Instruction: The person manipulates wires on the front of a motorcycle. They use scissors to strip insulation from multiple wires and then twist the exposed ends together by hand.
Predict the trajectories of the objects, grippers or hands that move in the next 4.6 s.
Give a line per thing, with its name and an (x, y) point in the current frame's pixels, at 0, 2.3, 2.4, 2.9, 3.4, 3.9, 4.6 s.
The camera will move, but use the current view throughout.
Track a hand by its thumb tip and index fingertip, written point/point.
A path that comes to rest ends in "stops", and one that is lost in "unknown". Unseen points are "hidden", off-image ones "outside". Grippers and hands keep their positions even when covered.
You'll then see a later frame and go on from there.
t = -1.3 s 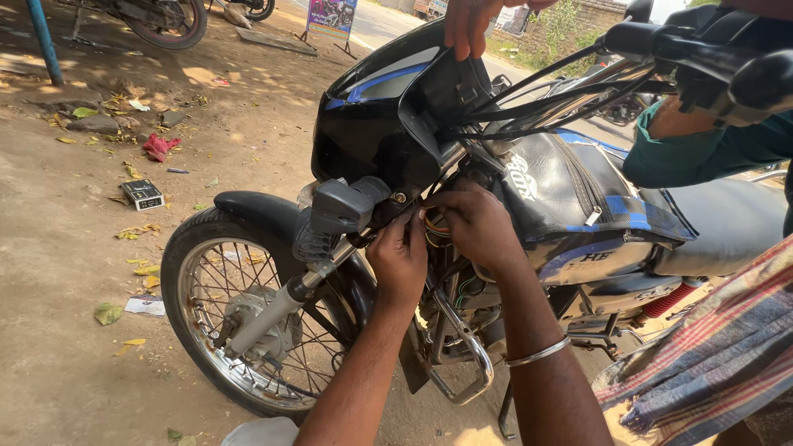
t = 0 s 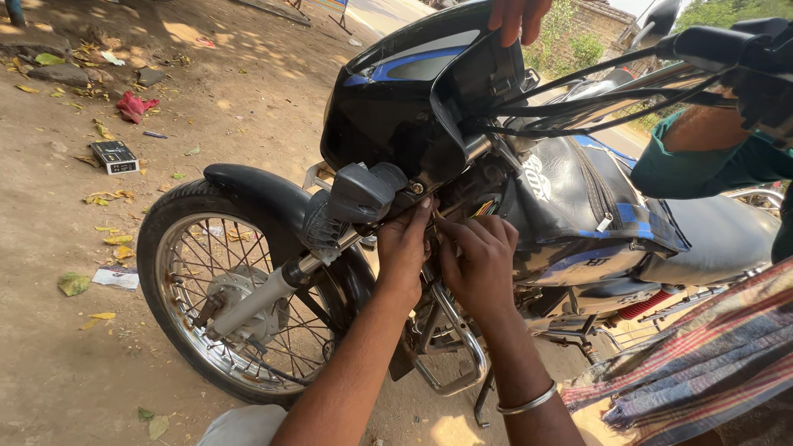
bundle of multicolored wires: (461, 216) hidden (451, 245) (487, 220) (490, 221) (486, 220) (481, 220)
black electrical tape roll: hidden outside outside (464, 261) (455, 238) stops
right hand: (445, 238)/(439, 219) outside outside (468, 268)/(475, 263) (460, 241)/(460, 233) (455, 246)/(454, 237) (452, 250)/(452, 240)

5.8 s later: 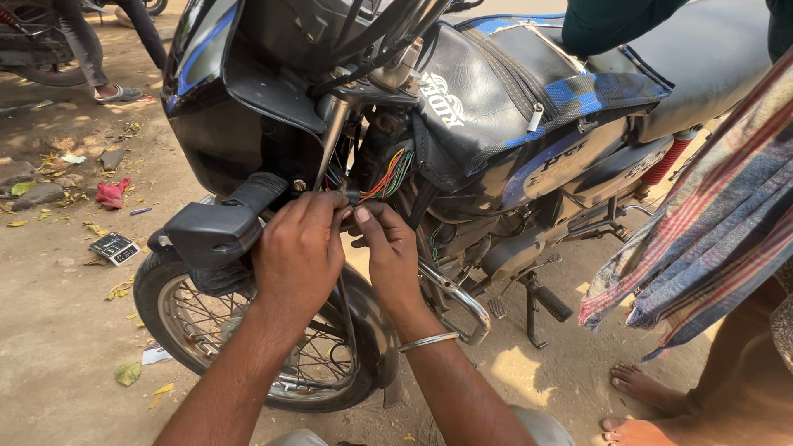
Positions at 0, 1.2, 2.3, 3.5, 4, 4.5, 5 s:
bundle of multicolored wires: (382, 183) (380, 180) (376, 174) (373, 188) (376, 181) (363, 191) (373, 191)
black electrical tape roll: (352, 201) (351, 185) (340, 191) (353, 207) (358, 226) (354, 230) (364, 277)
left hand: (335, 217)/(337, 203) (343, 206)/(336, 201) (326, 229)/(327, 218) (357, 219)/(352, 208) (342, 192)/(329, 195) (341, 238)/(340, 215) (361, 229)/(366, 221)
right hand: (362, 210)/(350, 215) (356, 218)/(345, 211) (349, 204)/(358, 196) (367, 229)/(366, 219) (354, 228)/(364, 200) (365, 238)/(363, 224) (372, 238)/(366, 222)

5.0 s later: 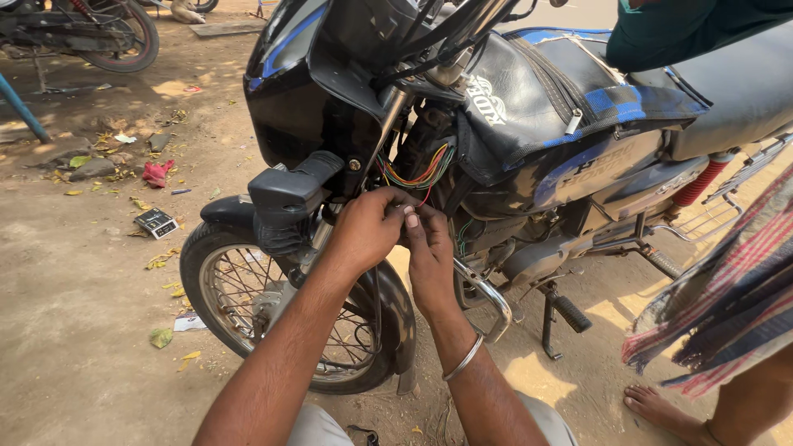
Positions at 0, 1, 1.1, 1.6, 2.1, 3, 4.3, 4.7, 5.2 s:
bundle of multicolored wires: (418, 176) (412, 182) (411, 181) (411, 174) (406, 172) (419, 179) (362, 191) (373, 187) (384, 192)
black electrical tape roll: (407, 247) (423, 346) (439, 305) (467, 313) (446, 312) (457, 316) hidden hidden hidden
left hand: (405, 208)/(408, 203) (403, 201)/(396, 203) (403, 206)/(398, 205) (391, 196)/(382, 194) (384, 195)/(384, 195) (415, 222)/(409, 220) (367, 191)/(367, 182) (357, 187)/(363, 179) (359, 181)/(360, 182)
right hand: (413, 217)/(407, 205) (406, 329)/(405, 332) (452, 286)/(444, 291) (474, 305)/(463, 294) (455, 309)/(445, 303) (481, 306)/(467, 283) (362, 190)/(362, 184) (368, 172)/(368, 163) (372, 173)/(372, 162)

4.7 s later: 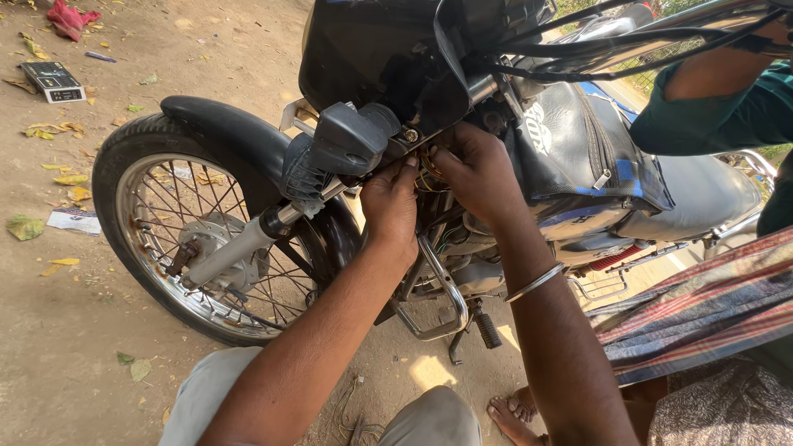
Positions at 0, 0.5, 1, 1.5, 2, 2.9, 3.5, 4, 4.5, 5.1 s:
bundle of multicolored wires: (430, 171) (436, 180) (439, 182) (440, 182) (447, 185) (452, 168) (447, 176) (438, 180) (446, 176) (450, 177)
left hand: (412, 164)/(418, 159) (413, 159)/(412, 160) (413, 163)/(418, 166) (408, 168)/(408, 173) (428, 177)/(428, 181) (422, 162)/(423, 168) (426, 167)/(428, 165) (435, 174)/(441, 177) (426, 156)/(430, 162) (431, 168)/(432, 172)
right hand: (438, 155)/(436, 145) (436, 157)/(436, 145) (426, 163)/(423, 147) (426, 159)/(424, 152) (424, 165)/(429, 160) (453, 134)/(448, 136) (449, 141)/(457, 137) (419, 161)/(427, 150) (446, 151)/(453, 147) (437, 149)/(444, 137)

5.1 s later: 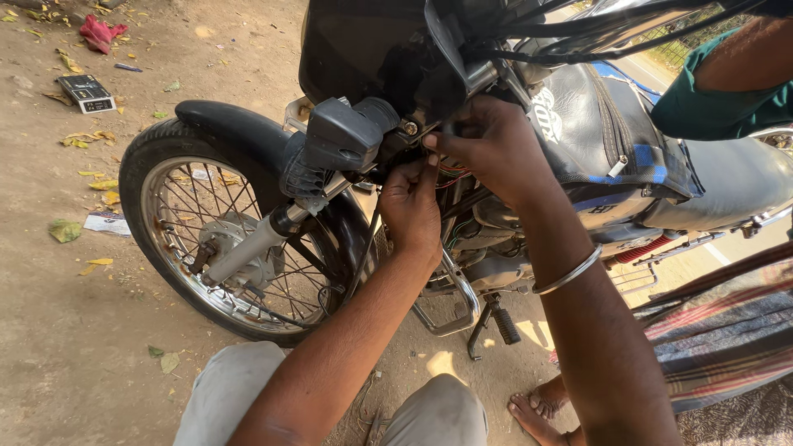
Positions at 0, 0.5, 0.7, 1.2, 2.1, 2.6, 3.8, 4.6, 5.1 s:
black electrical tape roll: hidden hidden hidden hidden hidden hidden hidden (490, 263) (471, 225)
left hand: (433, 160)/(435, 164) (444, 166)/(454, 163) (436, 169)/(446, 161) (427, 162)/(434, 158) (431, 137)/(431, 134) (439, 145)/(443, 141) (432, 167)/(434, 172) (483, 272)/(486, 255) (486, 223)/(478, 224)
right hand: (435, 141)/(444, 128) (421, 146)/(427, 136) (424, 147)/(440, 129) (441, 144)/(443, 153) (455, 147)/(466, 140) (439, 153)/(462, 139) (355, 385)/(357, 398) (515, 260)/(515, 233) (476, 234)/(467, 231)

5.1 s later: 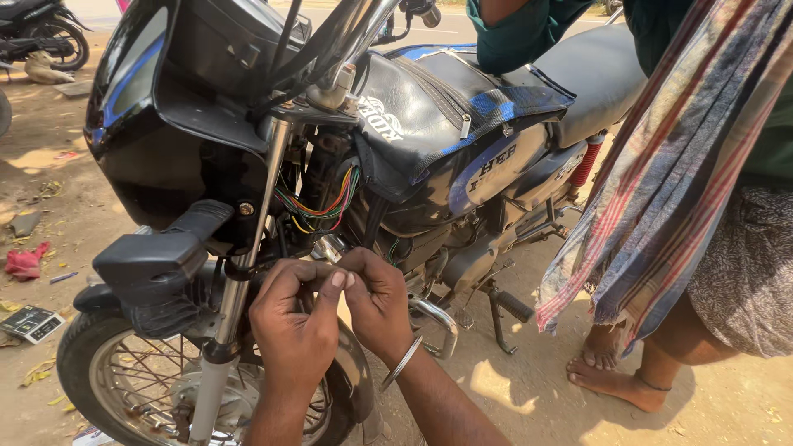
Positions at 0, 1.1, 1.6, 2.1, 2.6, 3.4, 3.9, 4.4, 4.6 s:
bundle of multicolored wires: (320, 208) (330, 176) (326, 176) (318, 187) (315, 183) (338, 175) (336, 184) stops
black electrical tape roll: (330, 275) (360, 238) (366, 219) (369, 227) (376, 219) (386, 208) (403, 190) (362, 163) (347, 153)
left hand: (330, 270)/(326, 273) (374, 183)/(359, 201) (373, 177)/(359, 190) (371, 176)/(362, 186) (368, 182)/(356, 194) (384, 193)/(375, 191) (373, 196)/(361, 190) (346, 201)/(337, 193) (345, 197)/(330, 184)
right hand: (348, 277)/(342, 277) (373, 221)/(359, 223) (382, 213)/(368, 211) (389, 206)/(363, 210) (393, 210)/(375, 209) (401, 210)/(385, 210) (399, 198)/(403, 193) (307, 154)/(306, 115) (350, 157)/(354, 132)

